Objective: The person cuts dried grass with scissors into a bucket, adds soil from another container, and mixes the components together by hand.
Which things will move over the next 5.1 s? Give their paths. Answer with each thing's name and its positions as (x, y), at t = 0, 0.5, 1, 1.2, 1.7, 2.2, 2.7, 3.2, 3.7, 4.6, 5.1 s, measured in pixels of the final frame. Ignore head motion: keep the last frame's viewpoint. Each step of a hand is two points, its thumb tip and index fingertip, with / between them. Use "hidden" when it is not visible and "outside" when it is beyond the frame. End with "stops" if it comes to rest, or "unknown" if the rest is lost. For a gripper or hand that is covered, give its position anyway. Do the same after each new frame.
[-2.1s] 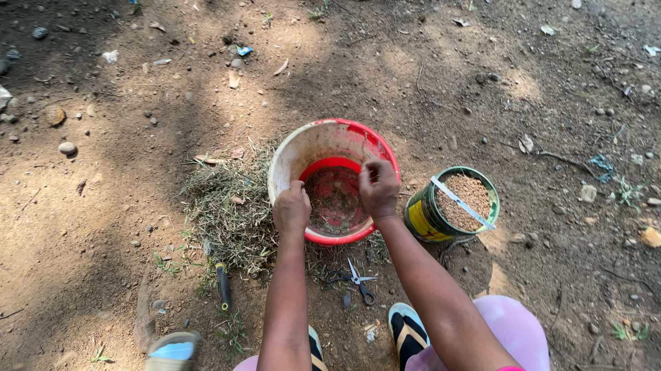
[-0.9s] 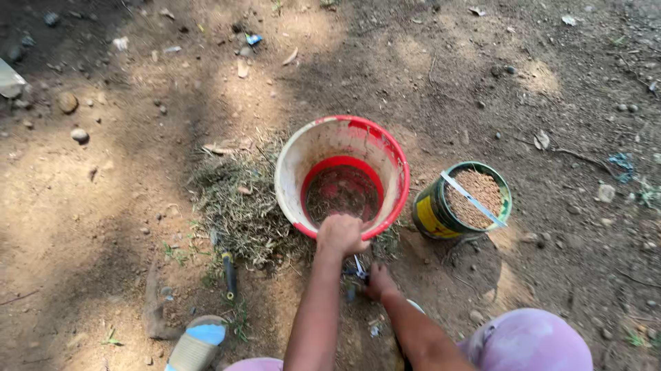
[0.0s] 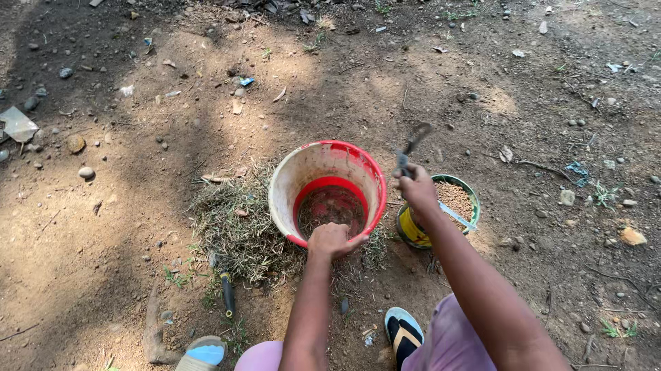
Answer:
black-handled scissors: (409, 147) (323, 185) (330, 187) (330, 185) (334, 188) (371, 201) (361, 239) (360, 233) (362, 239) (339, 201) (322, 205)
red and white plastic bucket: (327, 196) (327, 196) (327, 196) (327, 196) (327, 196) (328, 197) (341, 211) (339, 216) (346, 241) (316, 215) (318, 213)
left hand: (365, 239)/(344, 239) (280, 179)/(318, 180) (332, 206)/(327, 189) (331, 206)/(324, 189) (335, 206)/(330, 191) (342, 246)/(344, 246) (355, 267)/(358, 260) (356, 275)/(361, 263) (360, 314)/(359, 298) (342, 279)/(334, 266) (342, 268)/(330, 254)
right hand: (404, 182)/(404, 169) (346, 204)/(340, 191) (342, 201)/(343, 192) (343, 204)/(341, 193) (339, 206)/(338, 188) (365, 210)/(373, 198) (359, 248)/(363, 223) (359, 246)/(364, 222) (360, 256)/(368, 230) (344, 220)/(350, 199) (335, 219)/(336, 196)

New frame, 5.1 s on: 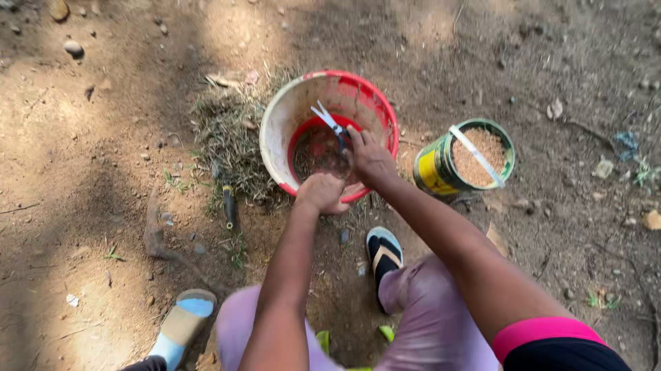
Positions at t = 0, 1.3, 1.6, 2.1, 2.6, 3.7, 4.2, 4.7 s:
black-handled scissors: (337, 130) (343, 103) (340, 107) (360, 102) (343, 96) (357, 100) (345, 124) (344, 130)
red and white plastic bucket: (328, 138) (339, 113) stops
bunch of dried grass: hidden (247, 147) (227, 121) (306, 87) (322, 94) (298, 87) (322, 101) (318, 109)
left hand: (346, 203)/(335, 185) (246, 176)/(248, 162) (223, 130)/(212, 119) (301, 94)/(297, 86) (327, 119)/(307, 94) (303, 97)/(282, 77) (320, 108)/(314, 96) (317, 116)/(316, 102)
right hand: (347, 148)/(353, 122) (348, 117)/(344, 109) (345, 120)/(341, 113) (360, 111)/(354, 102) (329, 113)/(341, 86) (351, 126)/(352, 99) (341, 137)/(339, 118) (338, 138)/(337, 129)

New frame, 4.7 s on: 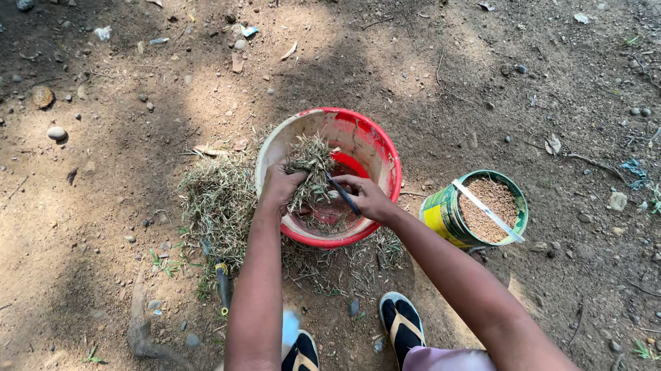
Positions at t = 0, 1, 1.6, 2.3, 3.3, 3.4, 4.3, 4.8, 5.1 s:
black-handled scissors: (337, 187) (346, 176) (345, 182) (344, 187) (346, 184) (338, 181) (338, 188) (340, 191) (344, 186)
bunch of dried grass: (309, 167) (325, 163) (326, 154) (322, 162) (320, 161) (314, 161) (322, 157) (318, 163) (326, 159)
left hand: (308, 175)/(306, 161) (329, 178)/(305, 163) (315, 178)/(301, 163) (311, 180)/(306, 164) (309, 176)/(309, 163) (308, 172)/(305, 158) (316, 171)/(311, 157) (319, 173)/(314, 159) (321, 175)/(316, 162)
right hand: (331, 196)/(329, 185) (349, 197)/(351, 171) (339, 194)/(339, 179) (337, 181)/(330, 185) (334, 182)/(330, 188) (332, 184)/(329, 189) (328, 189)/(327, 186) (328, 190)/(328, 193) (333, 189)/(330, 188)

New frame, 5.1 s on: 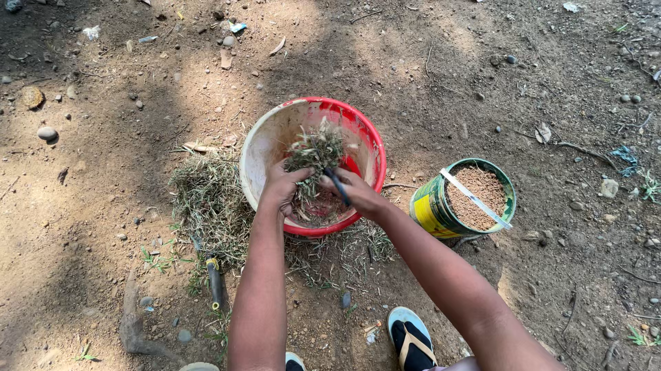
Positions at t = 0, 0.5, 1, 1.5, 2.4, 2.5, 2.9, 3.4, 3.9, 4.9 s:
black-handled scissors: (334, 179) (333, 172) (334, 163) (331, 179) (328, 178) (325, 178) (333, 177) (333, 181) (331, 179) (327, 178)
left hand: (310, 169)/(306, 157) (302, 158)/(293, 148) (298, 159)/(291, 148) (301, 161)/(294, 150) (306, 155)/(305, 151) (310, 157)/(303, 151) (308, 166)/(305, 158) (306, 166)/(306, 155) (305, 168)/(303, 158) (304, 157)/(298, 150)

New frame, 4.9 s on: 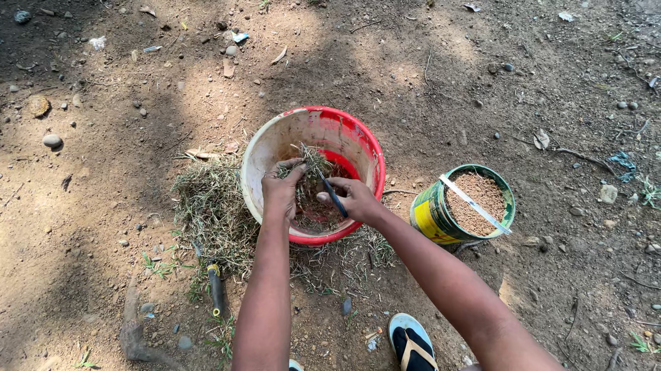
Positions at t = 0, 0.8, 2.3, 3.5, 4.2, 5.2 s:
bunch of dried grass: (307, 166) (307, 168) (303, 165) (298, 165) (299, 166) (288, 163)
left hand: (304, 166)/(298, 159) (309, 171)/(306, 164) (304, 166)/(285, 154) (303, 169)/(282, 150) stops

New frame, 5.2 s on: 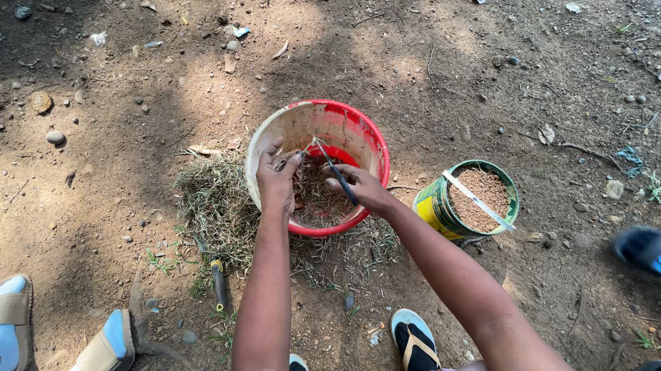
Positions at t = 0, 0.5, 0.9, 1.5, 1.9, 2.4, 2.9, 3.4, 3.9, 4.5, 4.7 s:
black-handled scissors: (334, 170) (328, 171) (321, 184) (328, 173) (322, 185) (324, 172) (322, 181) (328, 174) (322, 183) (329, 171) (338, 170)
left hand: (300, 159)/(283, 141) (300, 158)/(282, 144) (284, 154)/(271, 144) (308, 161)/(296, 152) (296, 158)/(284, 151) (302, 159)/(285, 149) (297, 161)/(289, 147) (294, 160)/(281, 147) (300, 161)/(301, 157) (304, 166)/(292, 153) (312, 179)/(301, 153)
right hand: (328, 183)/(326, 170) (324, 186)/(322, 180) (317, 199)/(310, 187) (321, 189)/(321, 181) (315, 199)/(316, 182) (319, 189)/(319, 183) (314, 196)/(316, 181) (319, 187)/(320, 177) (318, 194)/(313, 185) (324, 184)/(321, 179) (329, 177)/(325, 170)

